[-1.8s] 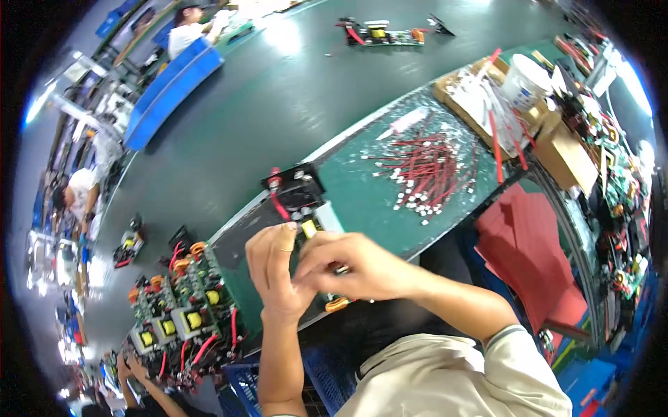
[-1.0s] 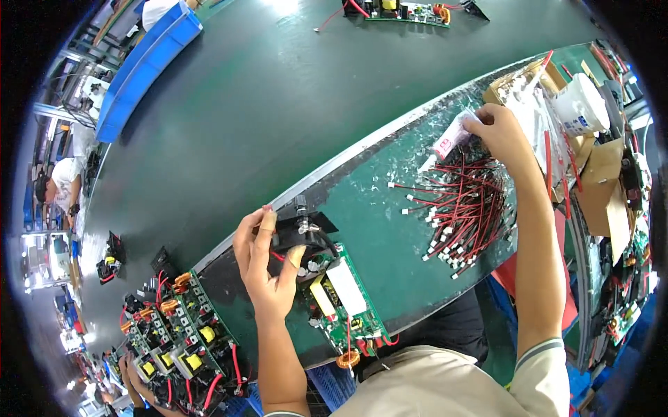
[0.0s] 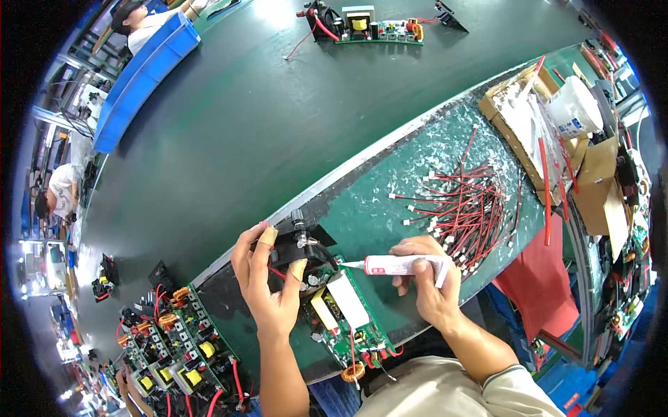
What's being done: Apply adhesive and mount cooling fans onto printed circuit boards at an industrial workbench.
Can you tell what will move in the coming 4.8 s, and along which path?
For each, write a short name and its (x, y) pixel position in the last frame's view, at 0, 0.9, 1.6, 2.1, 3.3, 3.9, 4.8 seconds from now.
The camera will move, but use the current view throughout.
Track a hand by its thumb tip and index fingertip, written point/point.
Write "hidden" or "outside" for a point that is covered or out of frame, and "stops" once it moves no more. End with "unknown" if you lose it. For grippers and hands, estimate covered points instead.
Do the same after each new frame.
green circuit board with fan and black end panels: (337, 308) (337, 306) (336, 305) (331, 299) (296, 316) (320, 331) (310, 328)
white and pink adhesive tube: (397, 266) (391, 263) (454, 167) stops
left hand: (302, 259)/(273, 229) (306, 259)/(275, 228) (297, 257)/(274, 221) (293, 248)/(280, 207) (241, 316)/(225, 316) (315, 311)/(291, 278) (298, 292)/(295, 275)
right hand: (420, 258)/(397, 250) (419, 259)/(396, 254) (466, 156)/(464, 144) (448, 313)/(451, 299) (362, 242)/(362, 229) (394, 233)/(381, 204) (326, 171)/(305, 167)

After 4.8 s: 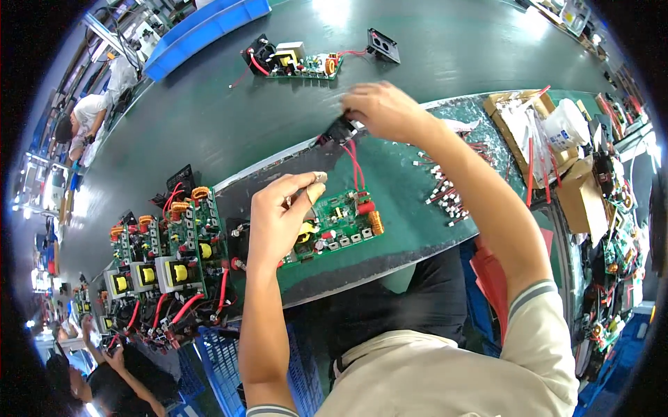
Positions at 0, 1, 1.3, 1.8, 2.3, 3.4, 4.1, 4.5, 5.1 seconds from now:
green circuit board with fan and black end panels: (318, 229) (338, 230) (350, 230) (357, 229) (360, 227) (290, 225) (329, 224) (333, 222) (355, 220)
left hand: (320, 189)/(321, 175) (344, 186)/(348, 167) (360, 198)/(370, 183) (358, 201)/(372, 186) (361, 199)/(373, 186) (358, 195)/(363, 163) (327, 181)/(328, 167) (329, 179)/(331, 165) (348, 191)/(353, 179)
right hand: (362, 114)/(347, 108) (419, 181)/(431, 160) (421, 179)/(430, 155) (398, 185)/(398, 187) (389, 193)/(388, 186) (367, 210)/(367, 197) (361, 146)/(382, 137) (354, 163)/(364, 162) (378, 183)/(379, 156)

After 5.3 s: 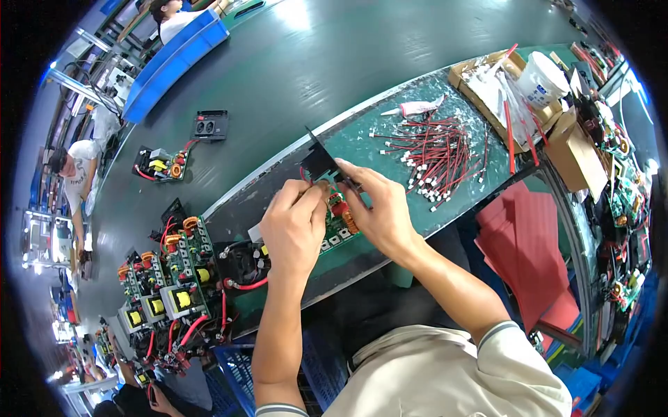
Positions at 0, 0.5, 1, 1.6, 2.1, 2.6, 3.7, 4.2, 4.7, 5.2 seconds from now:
green circuit board with fan and black end panels: (334, 223) (335, 226) (307, 233) (312, 227) (307, 229) (305, 235) (299, 232) stops
green circuit board with fan and black end panels: (162, 165) (162, 165) (162, 165) (162, 165) (162, 165) (162, 165) (127, 217) (159, 164) (301, 79) (269, 87)
long red applicator stick: (509, 136) (509, 136) (509, 136) (509, 136) (534, 118) (527, 112) (568, 113) (585, 159) (578, 145) (549, 121)
left hand: (319, 196)/(320, 186) (324, 199)/(324, 192) (319, 253)/(285, 201) (309, 250)/(283, 207) (309, 255)/(282, 212) (310, 257)/(283, 215) (157, 192)/(156, 185) (158, 112)/(160, 112) (325, 26)/(315, 31) (241, 107)/(233, 92)
right hand: (346, 188)/(340, 159) (348, 198)/(341, 167) (350, 228)/(354, 201) (519, 169)/(512, 132) (513, 105)/(515, 101) (512, 107)/(505, 95) (554, 122)/(552, 107) (579, 156)/(576, 145) (568, 139)/(562, 129) (526, 107)/(526, 106)

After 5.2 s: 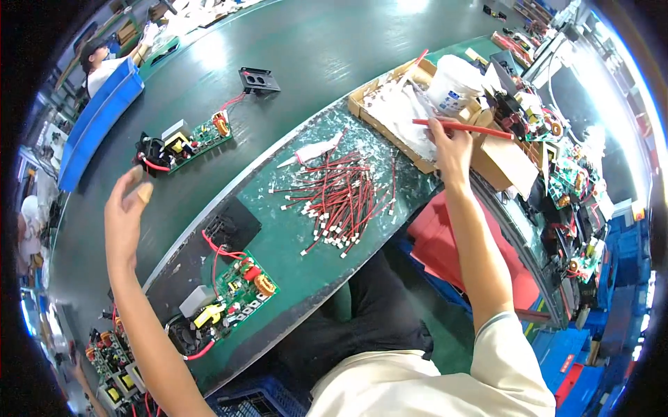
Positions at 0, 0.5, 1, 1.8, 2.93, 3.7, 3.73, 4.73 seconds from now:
green circuit board with fan and black end panels: (221, 302) (221, 302) (226, 303) (224, 310) (220, 314) (206, 331) (206, 331) (211, 68)
long red applicator stick: (462, 127) (486, 130) (314, 295) (279, 310) (311, 309) (458, 242) (492, 213) (413, 158)
left hand: (146, 187)/(138, 169) (191, 305)/(167, 291) (259, 315)/(202, 306) (261, 313)/(202, 305) (260, 312)/(200, 304) (232, 326)/(179, 321) (208, 335)/(160, 334) (171, 99)/(148, 107)
right hand: (436, 118)/(436, 117) (453, 128)/(449, 113) (281, 308)/(275, 297) (260, 313)/(251, 306) (275, 313)/(265, 305) (386, 194)/(383, 169) (421, 170)/(419, 143) (296, 292)/(273, 283)

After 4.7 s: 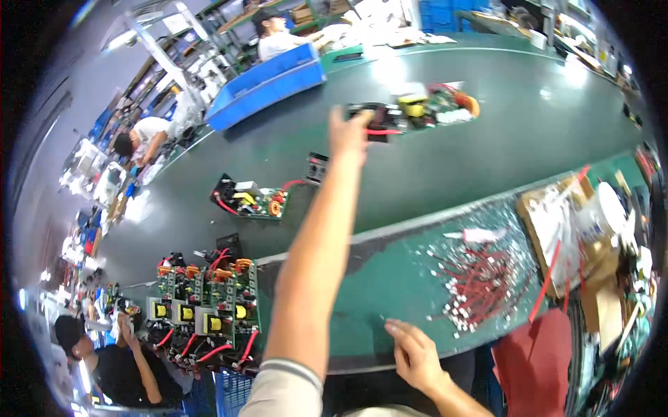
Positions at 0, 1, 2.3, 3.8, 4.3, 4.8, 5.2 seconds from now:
green circuit board with fan and black end panels: (420, 107) (309, 168) stops
green circuit board with fan and black end panels: (250, 199) (225, 175) (359, 303) (371, 311) (364, 308) stops
left hand: (369, 113)/(339, 105) (203, 159)/(199, 120) (313, 239)/(311, 216) (361, 290)/(356, 281) (342, 257)/(339, 251) (339, 236)/(340, 237) (337, 236)/(339, 236)
right hand: (403, 341)/(394, 326) (401, 324)/(399, 311) (423, 319)/(418, 302) (321, 232)/(347, 250) (381, 265)/(379, 262) stops

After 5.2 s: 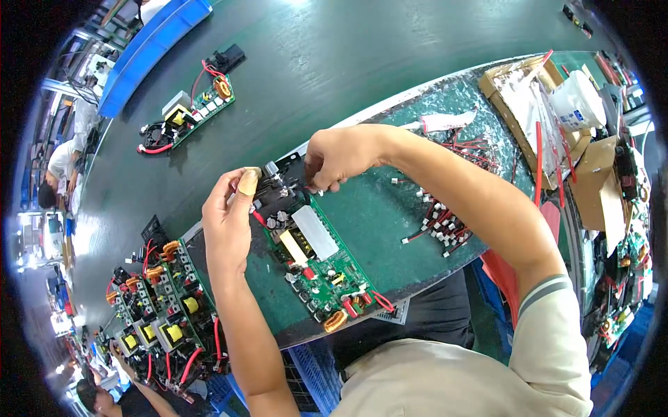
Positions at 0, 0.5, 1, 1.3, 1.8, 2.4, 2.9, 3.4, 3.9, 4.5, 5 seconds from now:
left hand: (249, 174)/(254, 173) (256, 170)/(260, 168) (249, 177)/(248, 173) (243, 178)/(249, 175) (230, 172)/(246, 173) (282, 201)/(276, 185) (305, 189)/(303, 184) (309, 179)/(302, 189) (298, 186)/(299, 176) (296, 253)/(308, 175) (301, 253)/(294, 198)
right hand: (318, 190)/(315, 191) (321, 183)/(320, 176) (323, 184)/(316, 170) (324, 176)/(318, 165) (306, 178)/(308, 175) (324, 181)/(325, 186) (319, 175)/(321, 172) (327, 184)/(328, 171) (320, 182)/(322, 177) (313, 184)/(310, 181) (312, 194)/(305, 196)

